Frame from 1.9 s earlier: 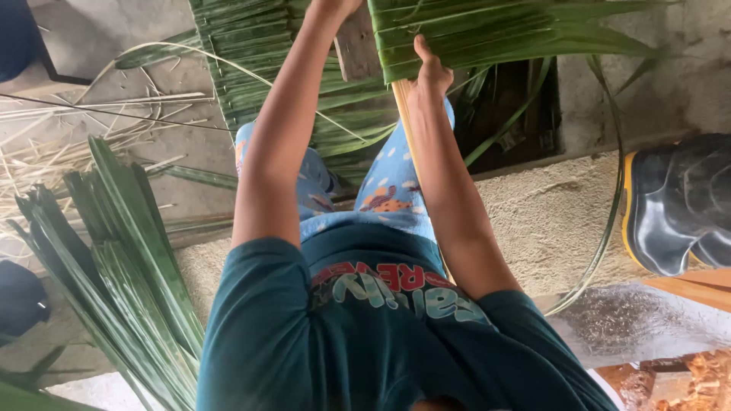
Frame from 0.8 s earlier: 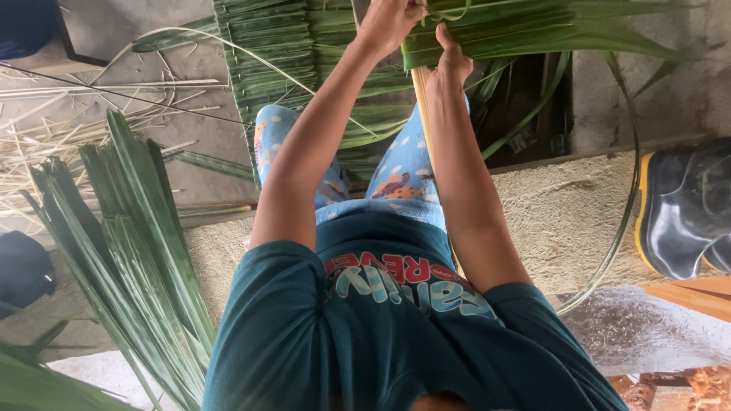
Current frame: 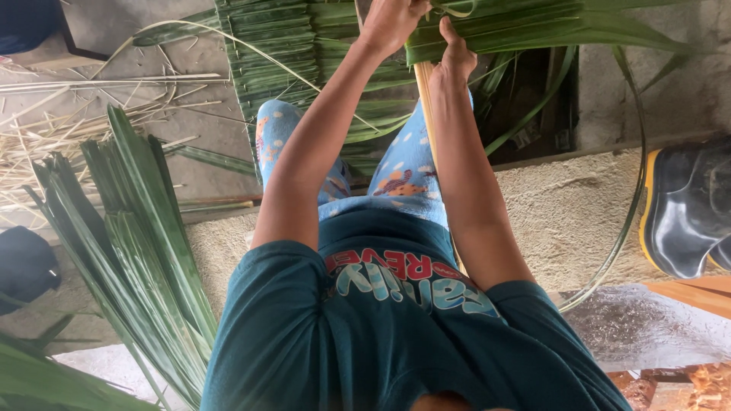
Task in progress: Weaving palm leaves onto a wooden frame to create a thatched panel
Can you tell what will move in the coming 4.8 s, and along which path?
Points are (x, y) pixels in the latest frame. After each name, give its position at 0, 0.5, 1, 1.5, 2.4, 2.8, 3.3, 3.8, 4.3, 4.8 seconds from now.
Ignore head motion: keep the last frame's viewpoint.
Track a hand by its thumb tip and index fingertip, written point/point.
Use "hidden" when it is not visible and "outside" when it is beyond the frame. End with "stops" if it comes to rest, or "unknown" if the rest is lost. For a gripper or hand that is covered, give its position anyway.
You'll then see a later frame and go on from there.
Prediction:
palm leaf panel on a wooden slat: (485, 21) (487, 19) (489, 14) (491, 11) (484, 3) (489, 4) (486, 6) (485, 9) (482, 33) (483, 16)
thin green stitching strip: (463, 11) (475, 30) (474, 45) (484, 18) outside stops
left hand: (422, 2)/(417, 13) (423, 5)/(424, 8) (419, 10)/outside (427, 4)/(427, 6) (419, 47)/(422, 45) (386, 58)/(399, 53) (414, 62)/(419, 47) stops

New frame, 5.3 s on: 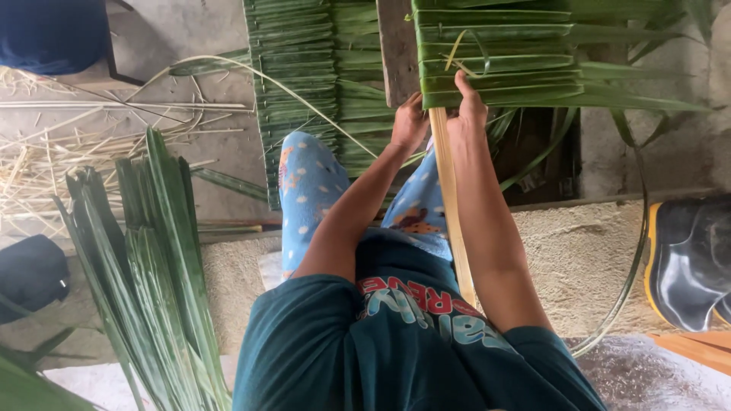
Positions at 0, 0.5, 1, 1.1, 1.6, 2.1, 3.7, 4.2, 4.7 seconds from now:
thin green stitching strip: (480, 51) (480, 51) (480, 51) (480, 51) (480, 51) (480, 51) (480, 51) (476, 44) (469, 27)
left hand: (433, 110)/(435, 100) (432, 107)/(434, 113) (438, 105)/(443, 107) (437, 105)/(442, 107) (438, 109)/(440, 107) (450, 91)/(444, 91) (545, 103)/(542, 95) (471, 14)/(478, 5) outside/(474, 0)
right hand: (464, 73)/(462, 78) (457, 67)/(465, 84) (454, 71)/(464, 89) (455, 72)/(465, 91) (455, 74)/(467, 89) (456, 81)/(461, 95) (468, 68)/(476, 82) (468, 68)/(467, 78) (469, 68)/(465, 80)

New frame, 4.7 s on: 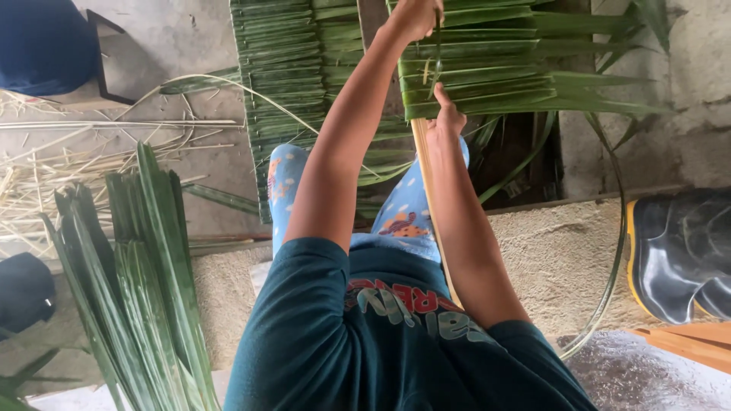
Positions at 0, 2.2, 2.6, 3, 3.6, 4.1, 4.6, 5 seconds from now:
palm leaf panel on a wooden slat: (473, 62) (471, 80) (464, 72) (469, 70) (491, 93) (502, 119) (522, 110) (517, 93)
thin green stitching strip: (439, 46) (436, 78) (448, 82) (451, 92) (528, 145) stops
left hand: (431, 19)/(443, 19) (429, 109)/(439, 101) (443, 134)/(447, 120) (447, 142)/(452, 129) (430, 153)/(436, 159) (460, 165)/(461, 173) (503, 167)/(497, 165) (486, 147)/(475, 143)
right hand: (441, 84)/(439, 95) (433, 95)/(433, 92) (435, 74)/(439, 91) (437, 83)/(438, 87) (497, 277)/(503, 272) (512, 315)/(501, 327) (539, 318)/(523, 341) (515, 291)/(509, 310)

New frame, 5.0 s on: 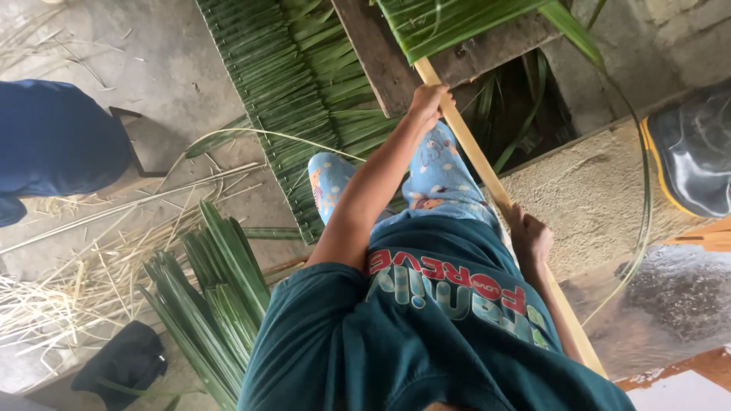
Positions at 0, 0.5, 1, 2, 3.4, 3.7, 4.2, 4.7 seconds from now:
palm leaf panel on a wooden slat: (451, 21) (428, 16) outside (327, 54) stops
left hand: (446, 83)/(438, 85) (440, 74)/(440, 78) (384, 110)/(386, 114) (216, 276)/(215, 274) (258, 284)/(249, 284) (261, 291)/(253, 282) (256, 289)/(244, 295) (263, 292)/(253, 291)
right hand: (513, 208)/(515, 231) (517, 203)/(522, 233) (537, 192)/(545, 202) (452, 98)/(454, 101) (444, 62)/(431, 70) (438, 66)/(424, 74) (446, 63)/(434, 71) (445, 61)/(434, 68)

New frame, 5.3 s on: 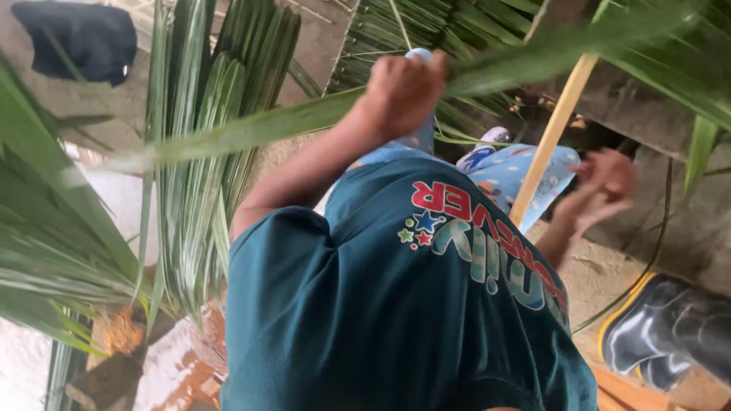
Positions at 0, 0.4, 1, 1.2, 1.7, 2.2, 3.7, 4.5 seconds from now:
pair of long green palm leaves: (405, 89) (450, 110) (493, 110) (509, 121) (519, 133) (508, 139) (503, 125) (514, 120)
left hand: (428, 75)/(422, 68) (505, 129)/(508, 120) (508, 84)/(507, 75) (512, 90)/(511, 79) (536, 120)/(544, 106) (512, 129)/(524, 119) (496, 122)/(509, 104) (505, 109)/(504, 84)
right hand: (607, 156)/(608, 157) (559, 144)/(527, 135) (543, 148)/(544, 130) (543, 150)/(547, 134) (516, 145)/(522, 125) (524, 144)/(521, 128) (549, 133)/(529, 122) (551, 127)/(524, 128)

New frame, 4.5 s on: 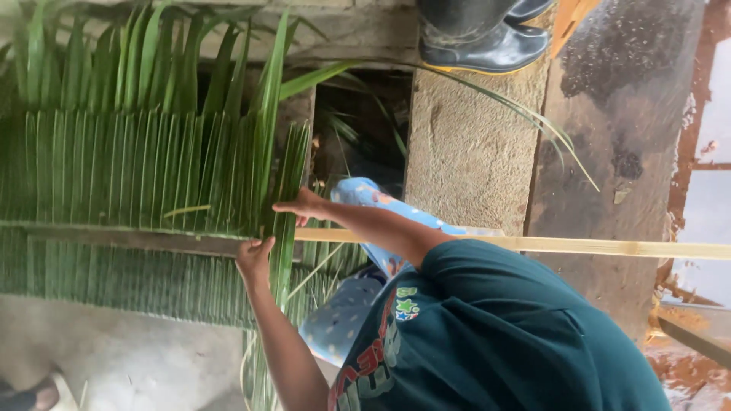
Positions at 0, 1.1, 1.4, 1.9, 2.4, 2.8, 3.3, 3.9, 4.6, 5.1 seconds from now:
pair of long green palm leaves: (281, 223) (271, 215) (268, 214) (266, 204) (269, 197) (265, 196) (265, 195) (271, 189) (268, 179) (271, 171)
left hand: (276, 236)/(262, 241) (283, 223)/(260, 216) (279, 220)/(257, 213) (283, 209)/(257, 204) (285, 202)/(258, 197) (284, 202)/(258, 196) (280, 202)/(255, 196) (274, 201)/(278, 203) (259, 178)/(268, 182) (257, 177)/(266, 177)
right hand: (266, 208)/(286, 204) (260, 194)/(272, 191) (254, 190)/(274, 201) (263, 176)/(272, 179) (260, 170)/(268, 160) (259, 175)/(275, 179) (257, 175)/(283, 173) (259, 163)/(280, 157) (255, 167)/(273, 163) (270, 147)/(285, 147)

